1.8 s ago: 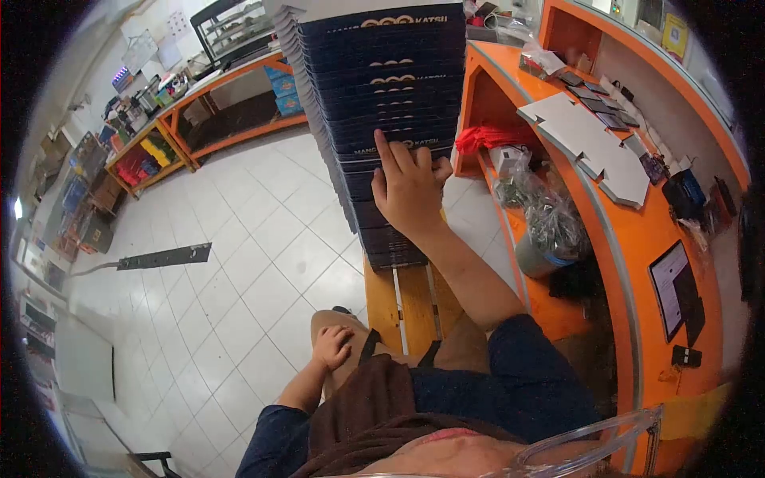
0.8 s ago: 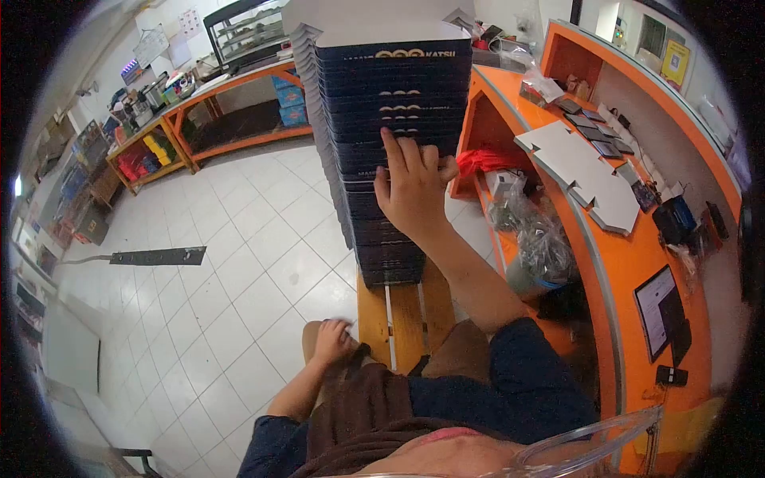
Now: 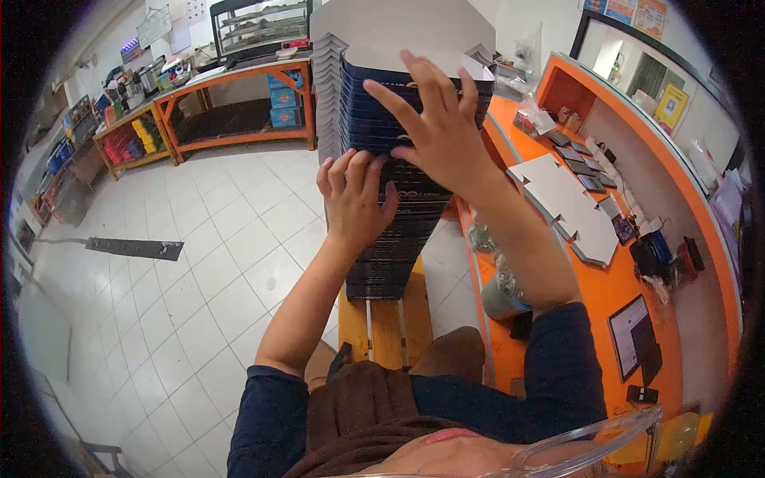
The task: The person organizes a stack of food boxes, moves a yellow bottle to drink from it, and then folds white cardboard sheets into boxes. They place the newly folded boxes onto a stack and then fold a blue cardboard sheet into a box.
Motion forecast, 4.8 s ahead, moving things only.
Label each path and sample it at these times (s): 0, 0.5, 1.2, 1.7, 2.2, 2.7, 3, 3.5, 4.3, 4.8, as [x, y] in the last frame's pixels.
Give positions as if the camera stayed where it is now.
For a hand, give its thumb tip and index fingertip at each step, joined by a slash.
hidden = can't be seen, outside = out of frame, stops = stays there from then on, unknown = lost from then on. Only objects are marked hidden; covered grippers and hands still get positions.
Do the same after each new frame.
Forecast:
short stack of blue food boxes: [406, 90] [407, 96] [405, 94] [405, 96] [410, 87] [419, 82] [421, 87] [421, 82] [475, 80] [609, 183]
tall stack of blue food boxes: [385, 221] [384, 223] [384, 223] [380, 227] [380, 224] [385, 222] [382, 215] [430, 167] stops
left hand: [389, 185]/[381, 157] [385, 185]/[378, 159] [389, 190]/[382, 161] [386, 190]/[378, 159] [385, 192]/[383, 164] [386, 191]/[385, 165] [380, 189]/[378, 166] [396, 136]/[355, 82] [439, 117]/[391, 61] [574, 199]/[570, 169]
right hand: [395, 141]/[370, 86] [397, 146]/[354, 77] [400, 142]/[342, 86] [373, 142]/[357, 139] [379, 136]/[361, 135] [394, 128]/[362, 123] [413, 105]/[372, 88] [423, 77]/[435, 3] [516, 151]/[570, 95] [603, 226]/[656, 212]

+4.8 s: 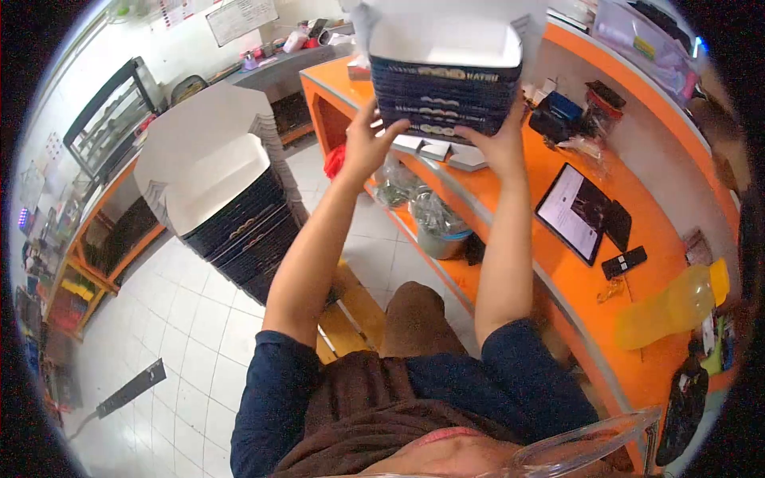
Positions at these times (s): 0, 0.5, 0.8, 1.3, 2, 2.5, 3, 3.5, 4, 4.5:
short stack of blue food boxes: [445, 81] [456, 101] [455, 105] [462, 110] [464, 115] [459, 108] stops
tall stack of blue food boxes: [227, 209] [227, 209] [227, 209] [227, 209] [227, 209] [227, 209] [227, 209] [233, 224] [235, 227] [229, 227]
left hand: [407, 124]/[387, 96] [429, 150]/[400, 118] [433, 149]/[403, 116] [409, 72]/[406, 71] [415, 78]/[410, 70] [424, 107]/[402, 87] [216, 207]/[194, 195] [160, 198]/[162, 201] [156, 216]/[161, 199] [170, 225]/[161, 200]
right hand: [456, 130]/[514, 78] [477, 127]/[522, 99] [499, 66]/[500, 65] [518, 77]/[506, 70] [524, 89]/[513, 78] [517, 83]/[513, 78] [370, 121]/[366, 112] [262, 142]/[256, 137] [261, 148]/[256, 140] [263, 149]/[258, 139]

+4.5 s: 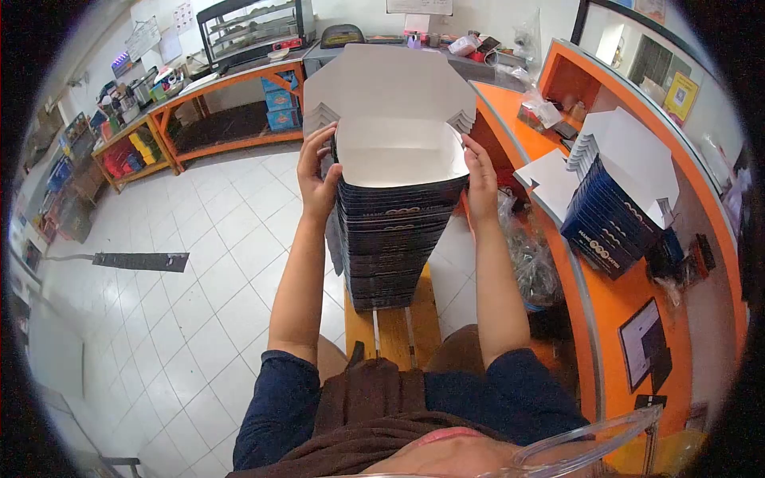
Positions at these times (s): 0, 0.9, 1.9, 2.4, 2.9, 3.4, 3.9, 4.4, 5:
tall stack of blue food boxes: [392, 201] [396, 199] [396, 203] [372, 198] [365, 202] [360, 186] [551, 262] hidden hidden
left hand: [342, 163]/[335, 129] [325, 149]/[339, 125] [329, 153]/[339, 146] [342, 267]/[337, 255] [369, 294]/[342, 270] [354, 299]/[324, 281] [378, 293]/[373, 251] [630, 471]/[674, 419] unknown
right hand: [469, 152]/[462, 137] [474, 151]/[470, 133] [462, 157]/[453, 138] [409, 279]/[425, 250] [401, 286]/[421, 260] [399, 303]/[431, 265] [519, 416]/[626, 366] unknown

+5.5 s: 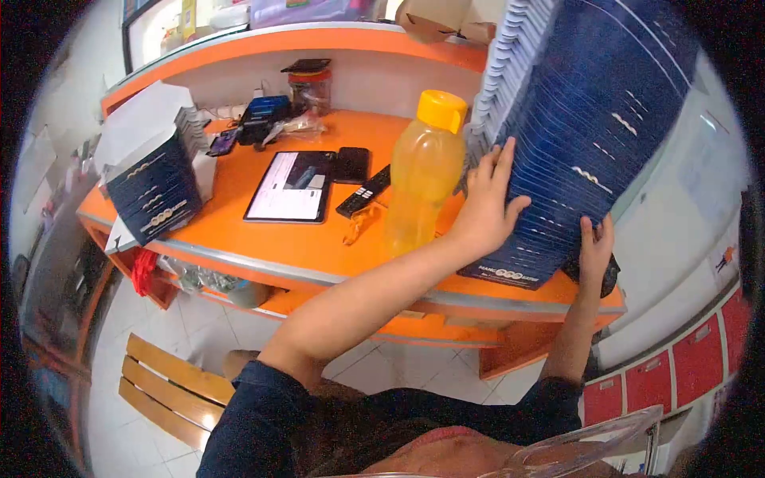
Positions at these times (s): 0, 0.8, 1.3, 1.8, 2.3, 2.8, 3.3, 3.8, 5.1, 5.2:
tall stack of blue food boxes: [574, 137] [556, 140] [538, 129] [535, 138] [549, 133] [432, 216] stops
yellow water bottle: [424, 177] [424, 177] [424, 177] [424, 177] [424, 177] [424, 177] [250, 292] [196, 428] [138, 466] [131, 467]
yellow bottle cap: [441, 110] [441, 110] [441, 110] [441, 110] [441, 110] [441, 110] [178, 266] [111, 412] [136, 356] [136, 359]
left hand: [524, 201]/[507, 139] [372, 349]/[389, 337] [307, 334]/[310, 323] [319, 331]/[320, 320] [325, 328]/[328, 318] [311, 331]/[314, 323] [276, 364]/[232, 299] [232, 460]/[187, 405] unknown
right hand: [583, 215]/[595, 201] [593, 207]/[631, 208] [497, 214]/[579, 202] [477, 226]/[552, 198] [479, 218]/[544, 193] [426, 205]/[505, 158] [240, 360]/[240, 235] [170, 441]/[149, 439] [183, 371]/[146, 321] [182, 371]/[144, 324]

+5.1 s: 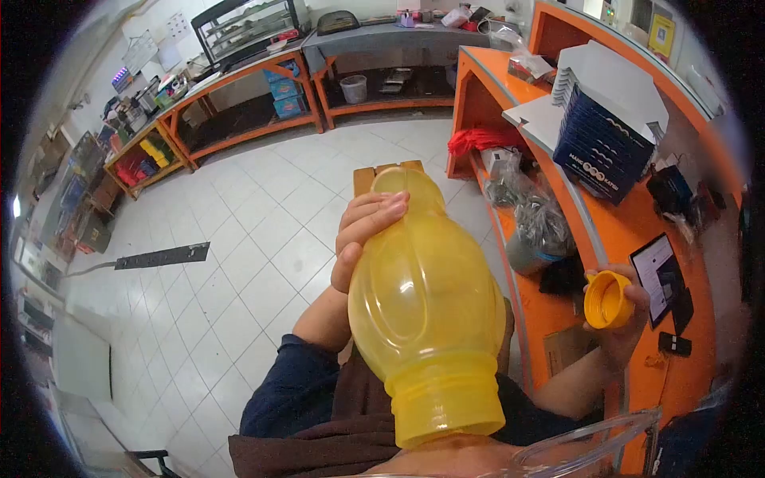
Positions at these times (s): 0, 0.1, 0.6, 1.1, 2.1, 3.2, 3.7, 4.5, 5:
yellow water bottle: [424, 305] [425, 303] [412, 287] [409, 281] [404, 274] [453, 311] [473, 325] [669, 385] [688, 383]
yellow bottle cap: [607, 300] [605, 299] [598, 290] [594, 286] [595, 289] [531, 301] [560, 325] [712, 384] hidden
left hand: [405, 250]/[363, 234] [404, 252]/[351, 234] [403, 220]/[305, 216] [410, 206]/[277, 232] [398, 196]/[269, 209] [445, 340]/[446, 273] [458, 355]/[483, 290] [628, 390]/[688, 331] [598, 386]/[627, 395]
right hand: [585, 331]/[623, 285] [583, 329]/[620, 285] [577, 326]/[613, 272] [574, 319]/[604, 266] [574, 317]/[605, 269] [492, 311]/[509, 247] [520, 375]/[539, 275] [633, 391]/[676, 391] unknown

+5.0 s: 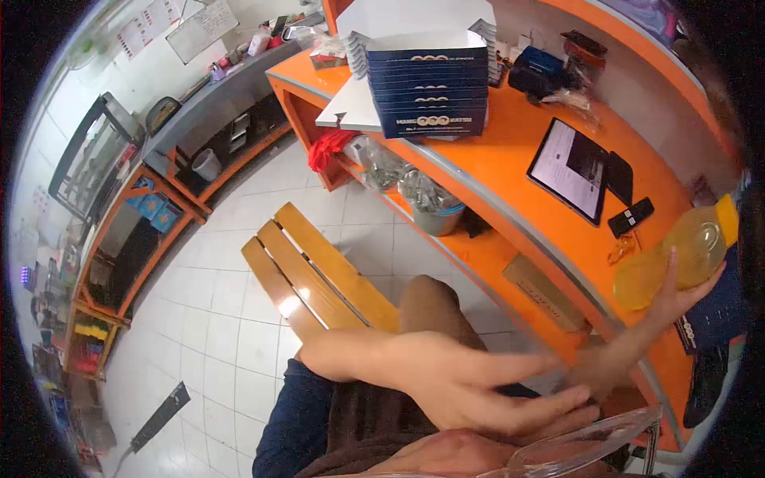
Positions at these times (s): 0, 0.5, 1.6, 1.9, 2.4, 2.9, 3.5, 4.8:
short stack of blue food boxes: [427, 78] [427, 78] [275, 293] [280, 289] [265, 270] stops
stack of flat white cardboard sheets: [349, 108] [349, 108] [349, 108] [349, 108] [387, 102] [404, 124] [409, 110] [426, 118]
left hand: [529, 407]/[573, 407] [379, 124]/[350, 104] [306, 332]/[279, 333] [310, 332]/[281, 331] [282, 354]/[265, 348] [355, 213]/[346, 189] [385, 170]/[386, 143] [421, 135]/[416, 116]
right hand: [676, 246]/[719, 258] [498, 107]/[509, 102] [323, 295]/[318, 277] [329, 285]/[326, 268] [331, 131]/[329, 129] [493, 174]/[479, 158] [449, 162]/[438, 146] [424, 97]/[429, 96]

